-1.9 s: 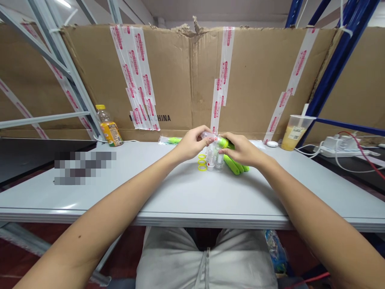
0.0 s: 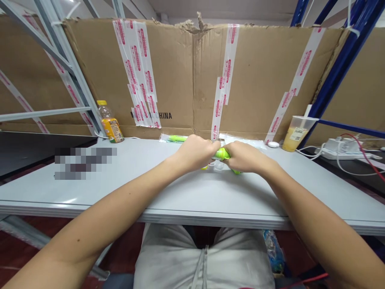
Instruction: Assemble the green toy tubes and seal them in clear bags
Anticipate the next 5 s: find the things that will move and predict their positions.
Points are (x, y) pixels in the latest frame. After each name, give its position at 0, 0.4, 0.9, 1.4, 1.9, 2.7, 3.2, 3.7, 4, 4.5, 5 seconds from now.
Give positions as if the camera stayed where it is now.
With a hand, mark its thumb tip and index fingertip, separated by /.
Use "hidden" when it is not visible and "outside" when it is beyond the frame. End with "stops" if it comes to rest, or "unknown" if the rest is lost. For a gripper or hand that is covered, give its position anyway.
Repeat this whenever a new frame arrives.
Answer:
green toy tube: (223, 153) (214, 153) (222, 153) (221, 152) (221, 137) (214, 132) (217, 135) (203, 130) (202, 129) (211, 132) (217, 136)
clear plastic bag: hidden hidden hidden hidden (248, 146) (238, 143) (232, 131) (232, 133) (230, 135) (225, 137) (219, 136)
left hand: (208, 155)/(210, 153) (215, 166)/(205, 162) (208, 146)/(208, 151) (208, 143)/(207, 149) (210, 149)/(199, 136) (203, 141)/(195, 134) (207, 143)/(197, 136) (195, 137)/(186, 131) (189, 137)/(188, 127) (195, 137)/(197, 128) (197, 136)/(200, 130)
right hand: (226, 159)/(227, 162) (220, 156)/(221, 151) (230, 160)/(224, 159) (227, 157)/(222, 155) (247, 122)/(241, 123) (246, 148)/(244, 137) (240, 139)/(238, 126) (243, 140)/(240, 129) (239, 143)/(235, 131) (235, 145)/(230, 133) (232, 145)/(228, 133)

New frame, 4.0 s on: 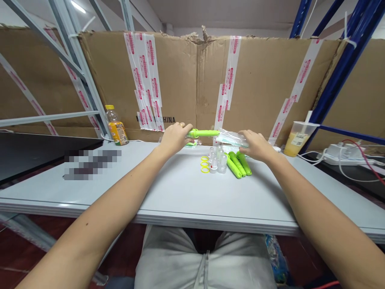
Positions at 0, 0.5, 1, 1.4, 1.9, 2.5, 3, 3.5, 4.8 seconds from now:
green toy tube: (205, 133) (213, 136) (219, 140) (219, 137) (221, 139) (224, 141) (224, 140) (227, 142) (229, 148)
small clear bottle: hidden hidden (199, 136) (199, 134) (201, 136) (204, 138) (207, 138) (212, 140) (219, 144)
clear plastic bag: (232, 139) (227, 141) (221, 140) (220, 139) (220, 140) (221, 141) (221, 140) (221, 142) (224, 145)
left hand: (192, 140)/(191, 131) (198, 141)/(200, 132) (200, 140)/(203, 134) (200, 138)/(202, 131) (204, 140)/(205, 133) (209, 143)/(207, 137) (205, 139)/(212, 134) (212, 143)/(215, 136) (217, 139)/(219, 138)
right hand: (241, 147)/(237, 136) (237, 149)/(232, 137) (234, 149)/(230, 137) (235, 148)/(231, 136) (233, 149)/(228, 136) (230, 147)/(228, 140) (230, 147)/(227, 138) (224, 148)/(226, 139) (217, 149)/(220, 140)

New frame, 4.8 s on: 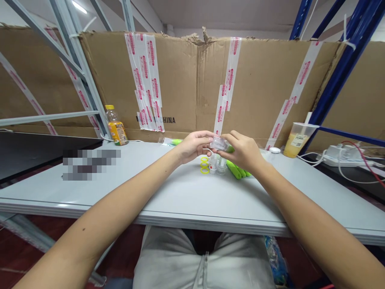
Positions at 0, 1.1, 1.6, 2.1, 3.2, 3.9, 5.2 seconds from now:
green toy tube: (229, 149) (227, 174) (218, 177) (219, 183) stops
clear plastic bag: (224, 146) (226, 169) (219, 175) (220, 179) (220, 183) (223, 184) (220, 178)
left hand: (217, 140)/(218, 139) (219, 136)/(215, 129) (219, 139)/(215, 129) (219, 137)/(216, 141) (216, 141)/(214, 140) (216, 139)/(215, 137) (222, 139)/(211, 139)
right hand: (217, 150)/(220, 141) (207, 143)/(219, 139) (219, 135)/(222, 142) (223, 138)/(225, 143) (223, 143)/(223, 139) (226, 143)/(229, 140) (225, 142)/(233, 139)

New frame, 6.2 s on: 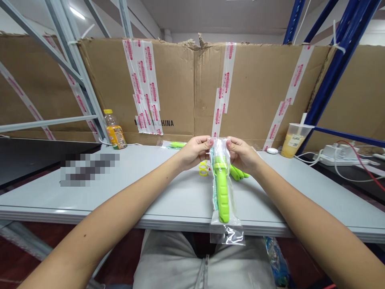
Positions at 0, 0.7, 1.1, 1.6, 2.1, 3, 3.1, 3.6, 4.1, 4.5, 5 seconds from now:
green toy tube: (223, 193) (178, 144) (179, 147) (183, 147) (183, 146) (185, 147) (185, 147) (187, 147) (177, 147) stops
clear plastic bag: (223, 191) (176, 144) (179, 148) (182, 148) (183, 148) (185, 148) (185, 148) (186, 148) (172, 148) stops
green toy tube: hidden (244, 168) (244, 168) (244, 168) (244, 168) (244, 168) (244, 168) (244, 168) (244, 168) (244, 166) (246, 153)
yellow plastic ring: (203, 162) (203, 162) (203, 162) (203, 162) (203, 162) (203, 162) (203, 162) (203, 162) (203, 156) (203, 151) (203, 144)
left hand: (217, 140)/(213, 149) (156, 136)/(155, 136) (165, 146)/(161, 145) (172, 149)/(175, 146) (172, 152)/(175, 149) (175, 149)/(176, 147) (176, 149)/(177, 147) (179, 147)/(180, 145) (205, 165)/(199, 167) (202, 172)/(197, 168) (203, 145)/(200, 142)
right hand: (225, 141)/(223, 147) (228, 137)/(232, 146) (225, 139)/(230, 148) (223, 142)/(229, 150) (222, 142)/(229, 151) (223, 143)/(230, 153) (223, 143)/(230, 152) (231, 146)/(235, 153) (238, 161)/(242, 160) (238, 161)/(242, 161) (237, 149)/(236, 146)

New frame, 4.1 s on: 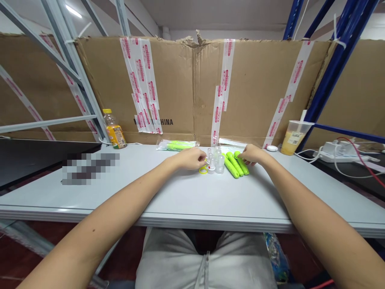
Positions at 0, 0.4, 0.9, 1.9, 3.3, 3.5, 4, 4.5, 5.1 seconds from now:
green toy tube: (242, 164) (243, 163) (244, 150) (227, 159) (231, 158) (230, 157) (234, 152) (235, 154) (230, 153)
yellow plastic ring: (202, 154) (202, 149) (202, 143) (215, 147) (220, 146) (219, 141) (226, 134) (226, 140) (223, 136)
left hand: (205, 163)/(199, 165) (202, 170)/(197, 166) (202, 143)/(199, 140) (215, 149)/(215, 150) (219, 149)/(218, 145) (213, 144)/(211, 139) (214, 145)/(211, 140) (217, 151)/(216, 146) (212, 146)/(216, 126)
right hand: (237, 159)/(241, 158) (237, 159)/(241, 159) (237, 147)/(235, 144) (215, 147)/(225, 157) (220, 144)/(225, 158) (219, 140)/(223, 153) (227, 130)/(228, 144) (229, 127)/(225, 145) (224, 137)/(220, 146)

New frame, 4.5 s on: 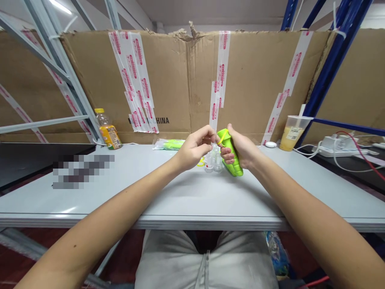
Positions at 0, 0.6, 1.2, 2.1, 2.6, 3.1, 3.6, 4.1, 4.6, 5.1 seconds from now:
green toy tube: (231, 153) (230, 152) (228, 153) (229, 139) (229, 143) (222, 149) (222, 149) (227, 153) (228, 152) (225, 154)
yellow plastic ring: (223, 137) (220, 133) (217, 141) (222, 129) (220, 132) (214, 145) stops
left hand: (214, 149)/(213, 144) (209, 144)/(212, 122) (211, 143)/(213, 114) (208, 134)/(202, 124) (212, 140)/(207, 124) (216, 143)/(216, 140) (217, 145)/(217, 136) (219, 153)/(220, 138) (216, 145)/(217, 135) (217, 144)/(215, 141)
right hand: (226, 124)/(222, 143) (222, 134)/(217, 144) (223, 154)/(220, 156) (227, 138)/(222, 143) (220, 140)/(221, 145) (214, 152)/(220, 154) (215, 148)/(220, 154) (219, 144)/(220, 154) (221, 139)/(218, 149) (216, 148)/(214, 154)

